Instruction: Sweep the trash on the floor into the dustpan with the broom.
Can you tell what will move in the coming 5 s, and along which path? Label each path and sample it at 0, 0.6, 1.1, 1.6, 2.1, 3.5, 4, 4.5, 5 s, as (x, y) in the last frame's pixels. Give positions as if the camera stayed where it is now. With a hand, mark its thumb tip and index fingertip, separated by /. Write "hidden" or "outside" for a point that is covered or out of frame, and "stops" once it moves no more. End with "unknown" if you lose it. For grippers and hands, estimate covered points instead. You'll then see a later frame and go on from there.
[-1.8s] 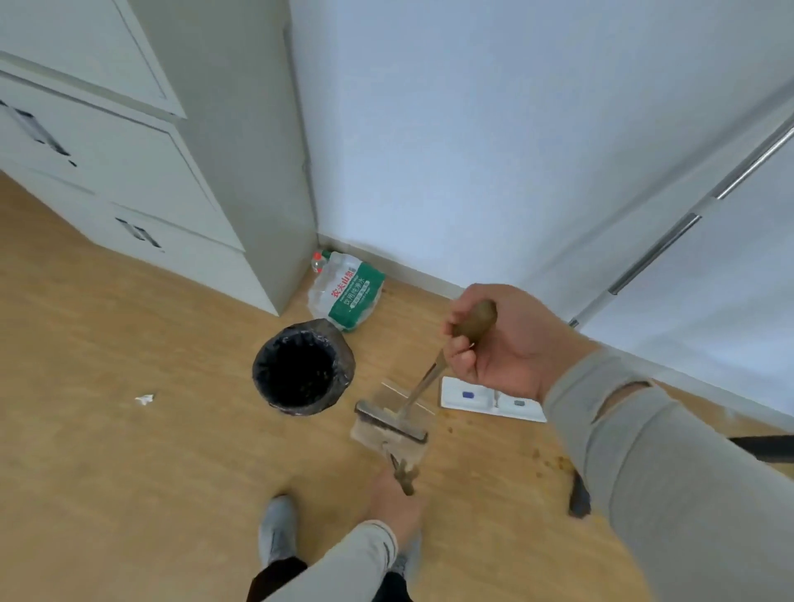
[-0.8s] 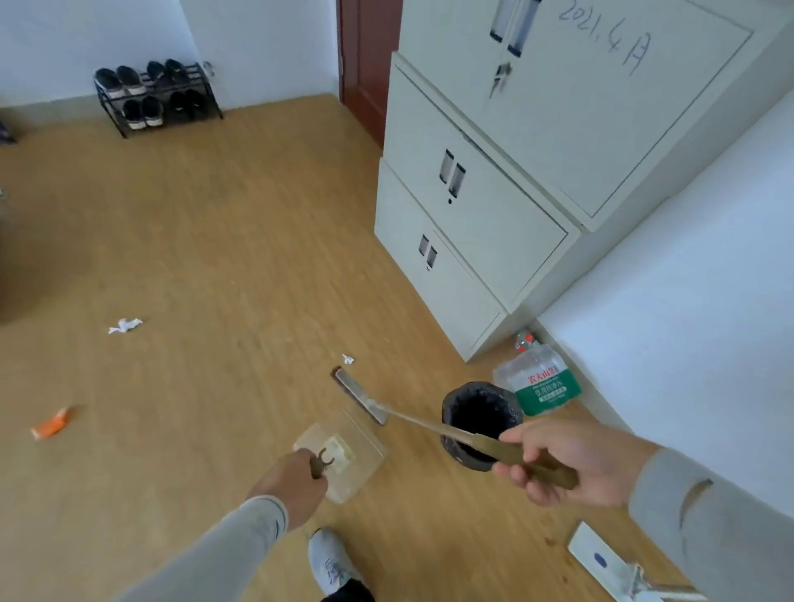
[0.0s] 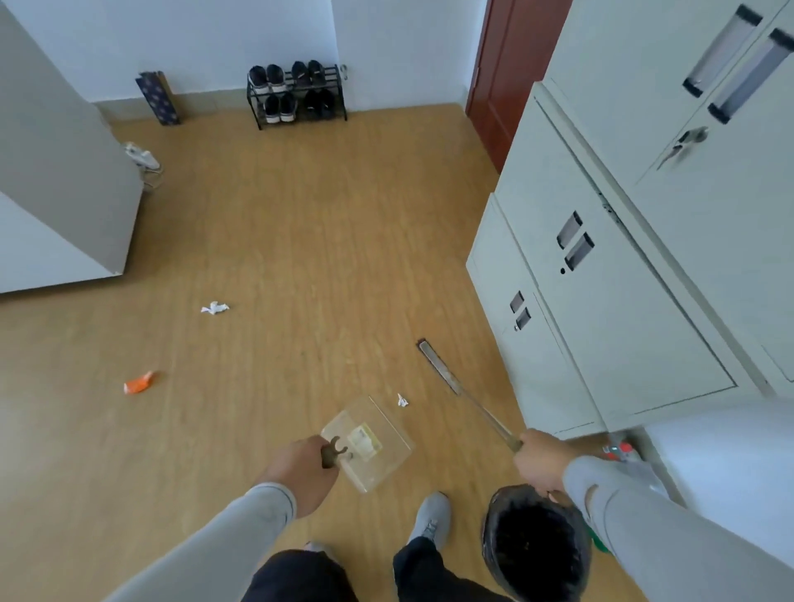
long-handled broom: (478, 405) (414, 395) (414, 369) (357, 324) (359, 222) (382, 79) (413, 42) (339, 42) (291, 31)
clear long-handled dustpan: (362, 444) (341, 404) (322, 394) (254, 359) (247, 249) (290, 74) (330, 42) (307, 40) (250, 46)
left hand: (334, 457)/(334, 464) (323, 424)/(325, 426) (320, 420)/(319, 420) (232, 360)/(242, 356) (224, 255)/(225, 255) (269, 72)/(267, 73) (311, 42)/(308, 45) (286, 40)/(284, 45) (234, 48)/(231, 55)
right hand: (531, 459)/(530, 457) (475, 438)/(465, 437) (448, 421)/(453, 410) (413, 358)/(413, 360) (403, 262)/(402, 264) (395, 86)/(391, 91) (414, 50)/(411, 54) (331, 60)/(330, 52) (312, 25)/(313, 35)

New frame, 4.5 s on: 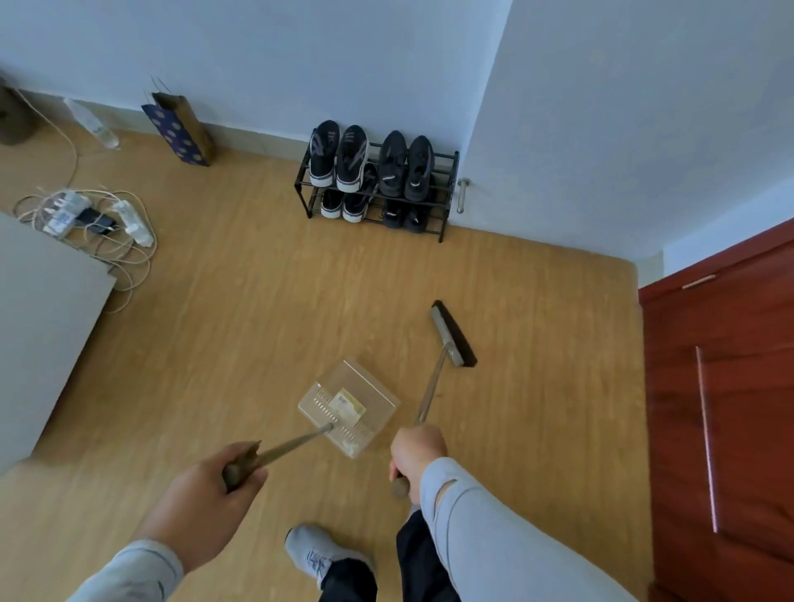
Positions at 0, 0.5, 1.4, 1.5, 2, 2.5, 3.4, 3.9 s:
long-handled broom: (433, 385) (315, 356) (343, 319) (374, 348) (350, 306) (405, 425) (324, 474) (300, 483)
clear long-handled dustpan: (342, 413) (161, 460) (152, 383) (151, 406) (196, 430) (197, 469) (203, 459) (191, 476)
left hand: (265, 472)/(263, 453) (88, 516)/(95, 495) (58, 461)/(52, 448) (55, 477)/(51, 464) (90, 513)/(88, 497) (125, 519)/(131, 501) (186, 478)/(191, 462) (175, 504)/(180, 487)
right hand: (392, 446)/(391, 455) (360, 409)/(367, 380) (443, 320)/(428, 314) (481, 364)/(465, 352) (401, 358)/(402, 347) (496, 507)/(494, 474) (407, 575)/(405, 512) (368, 549)/(370, 497)

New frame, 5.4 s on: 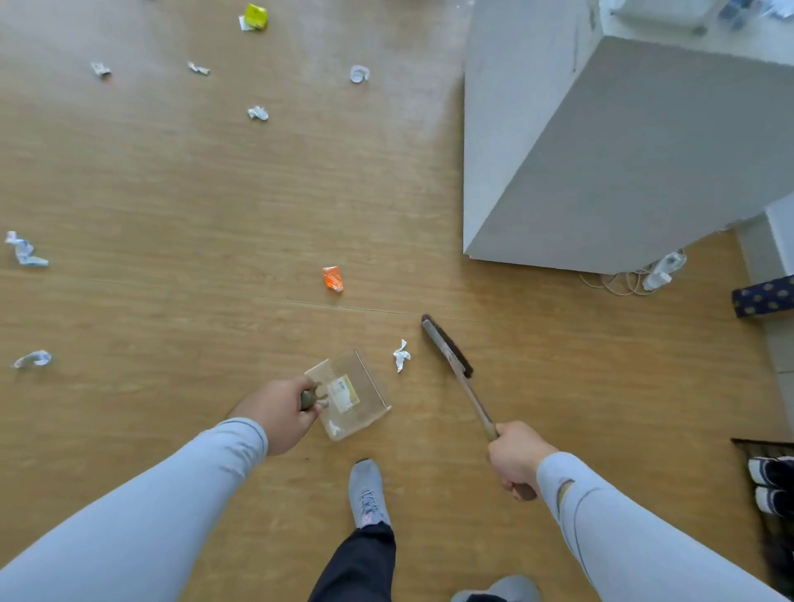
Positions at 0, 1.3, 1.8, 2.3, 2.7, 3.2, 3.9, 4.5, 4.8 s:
long-handled broom: (471, 395) (437, 240) (400, 190) (333, 229) (337, 200) (282, 246) (290, 83) outside outside
clear long-handled dustpan: (341, 396) (306, 324) (285, 240) (247, 243) (228, 240) (220, 244) (164, 158) outside outside
twisted white paper scrap: (401, 356) (306, 353) (288, 263) (250, 262) (232, 265) (223, 273) (172, 185) (227, 4) outside
orange wrapper: (333, 278) (333, 278) (333, 278) (333, 278) (241, 245) (228, 252) (178, 155) outside outside
left hand: (318, 402)/(316, 390) (267, 330)/(264, 317) (248, 244)/(242, 243) (215, 249)/(213, 248) (208, 242)/(206, 243) (208, 246)/(207, 242) (137, 169)/(140, 170) outside outside
right hand: (501, 456)/(495, 455) (501, 296)/(491, 282) (445, 216)/(435, 213) (376, 258)/(365, 255) (397, 217)/(394, 210) (327, 271)/(319, 270) (349, 111)/(338, 110) (386, 4)/(383, 14) outside

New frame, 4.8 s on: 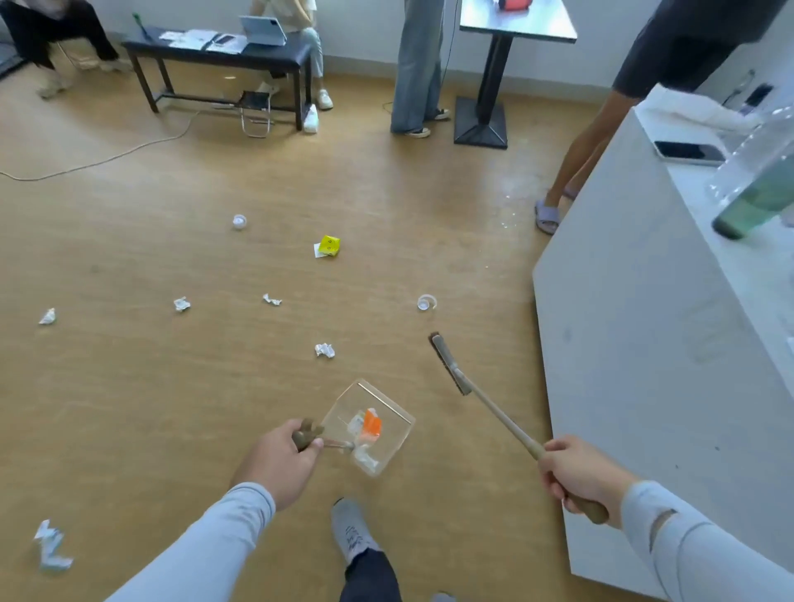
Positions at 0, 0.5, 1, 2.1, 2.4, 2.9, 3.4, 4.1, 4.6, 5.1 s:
long-handled broom: (499, 413) (481, 316) (501, 247) (485, 244) (474, 227) (456, 223) (376, 247) (331, 278) (322, 250) (335, 200)
clear long-handled dustpan: (359, 428) (357, 319) (414, 262) (416, 248) (416, 248) (399, 252) (316, 276) (263, 312) (254, 306) (265, 243)
twisted white paper scrap: (365, 459) (363, 342) (420, 276) hidden hidden hidden hidden hidden hidden hidden
orange wrapper: (371, 423) (389, 366) (400, 340) (405, 338) (405, 338) (401, 341) (330, 365) (305, 388) (301, 385) (298, 330)
white bottle cap with ring: (426, 303) (426, 303) (426, 303) (425, 256) (425, 259) (410, 260) (332, 284) (278, 320) (271, 313) (282, 249)
crumpled white paper ball: (325, 350) (325, 350) (325, 350) (325, 350) (325, 350) (325, 350) (325, 350) (266, 306) (257, 299) (269, 236)
left hand: (317, 439)/(315, 431) (333, 322)/(336, 318) (397, 263)/(395, 264) (410, 251)/(403, 254) (410, 249)/(401, 251) (391, 262)/(383, 263) (286, 298)/(284, 296) (248, 321)/(245, 325) (237, 311)/(233, 317) (245, 247)/(241, 252)
right hand: (557, 474)/(550, 477) (523, 351)/(516, 354) (529, 266)/(524, 268) (536, 238)/(527, 242) (507, 235)/(500, 238) (494, 225)/(487, 227) (411, 254)/(404, 256) (373, 275)/(365, 280) (366, 243)/(362, 248) (371, 203)/(369, 211)

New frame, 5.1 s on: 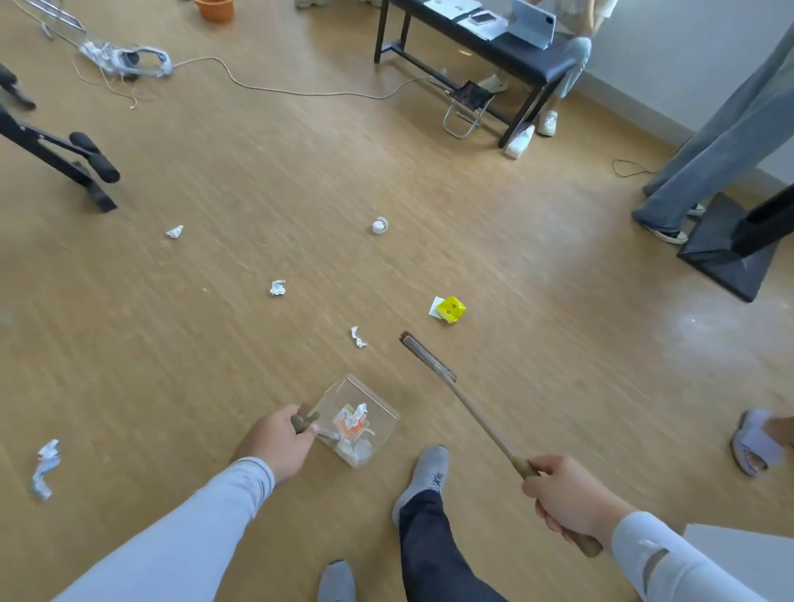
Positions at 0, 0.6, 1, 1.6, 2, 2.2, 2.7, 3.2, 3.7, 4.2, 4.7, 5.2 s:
long-handled broom: (481, 422) (421, 295) (448, 318) (416, 320) (463, 290) (490, 274) (539, 234) (522, 249) (524, 236) (544, 237) (520, 221) (464, 131)
clear long-handled dustpan: (346, 422) (364, 341) (347, 334) (343, 328) (357, 302) (388, 278) (449, 245) (453, 238) (454, 234) (452, 236) (434, 219) (384, 155)
orange wrapper: (351, 427) (370, 345) (353, 338) (344, 334) (359, 306) (392, 282) (451, 249) (458, 243) (454, 239) (454, 240) (438, 223) (388, 157)
white bottle cap with ring: (361, 449) (381, 358) hidden hidden hidden hidden hidden hidden hidden hidden hidden hidden
crumpled white paper ball: (357, 413) (355, 390) (354, 391) (353, 392) (369, 371) (390, 351) (418, 332) (418, 333) hidden hidden hidden hidden
thin white paper scrap: (357, 336) (357, 336) (375, 329) (365, 332) (375, 312) (405, 290) (464, 256) (468, 247) (468, 243) hidden hidden hidden
yellow wrapper: (449, 309) (449, 309) (449, 309) (449, 309) (449, 309) (449, 309) (449, 309) (476, 227) (472, 231) (470, 239) (458, 218) (409, 148)
left hand: (313, 424)/(308, 415) (339, 340)/(328, 338) (331, 336)/(316, 332) (328, 329)/(316, 324) (347, 309)/(341, 307) (376, 284)/(371, 282) (441, 246)/(437, 249) (449, 238)/(444, 241) (449, 235)/(443, 239) (449, 235)/(442, 238) (427, 221)/(419, 222) (369, 161)/(359, 165)
right hand: (536, 493)/(523, 492) (464, 322)/(451, 323) (507, 318)/(495, 320) (468, 329)/(460, 332) (508, 318)/(503, 317) (524, 311)/(522, 307) (566, 260)/(558, 258) (559, 271)/(547, 274) (564, 259)/(545, 266) (601, 245)/(585, 247) (569, 233)/(560, 236) (504, 145)/(500, 147)

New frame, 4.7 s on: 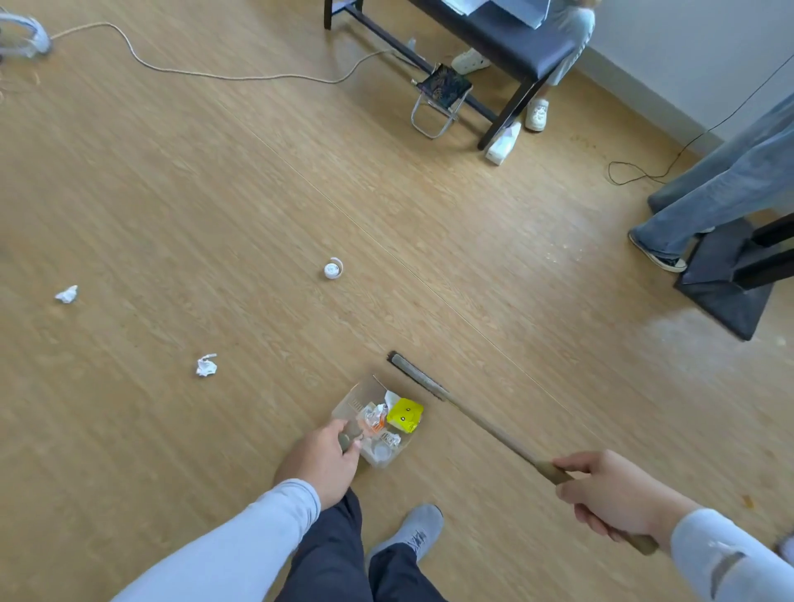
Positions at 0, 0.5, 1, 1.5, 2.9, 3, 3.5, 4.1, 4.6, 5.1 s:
long-handled broom: (496, 433) (407, 309) (366, 244) (378, 180) (365, 197) (366, 187) (293, 199) (156, 289) (150, 305) (134, 299)
clear long-handled dustpan: (368, 420) (279, 342) (238, 287) (285, 229) (295, 243) (290, 241) (241, 290) (135, 381) (107, 401) (96, 414)
orange wrapper: (375, 426) (286, 345) (244, 291) (290, 231) hidden hidden hidden hidden hidden hidden
yellow wrapper: (404, 415) (380, 341) (339, 314) (339, 297) (326, 318) (325, 316) (297, 349) (247, 399) stops
crumpled white paper ball: (206, 366) (206, 366) (206, 366) (206, 366) (206, 366) (206, 366) (206, 366) (206, 366) (75, 412) (58, 423)
left hand: (355, 436)/(347, 418) (248, 369)/(241, 352) (219, 308)/(214, 308) (279, 238)/(273, 246) (291, 237)/(277, 242) (286, 245)/(275, 253) (220, 321)/(214, 328) (118, 408)/(122, 418) (100, 409)/(98, 412) (87, 417)/(87, 422)
right hand: (570, 498)/(555, 474) (470, 361)/(463, 354) (418, 273)/(415, 271) (415, 193)/(412, 196) (421, 184)/(414, 192) (426, 172)/(419, 180) (349, 196)/(341, 200) (212, 282)/(220, 294) (211, 269)/(202, 276) (196, 262)/(195, 262)

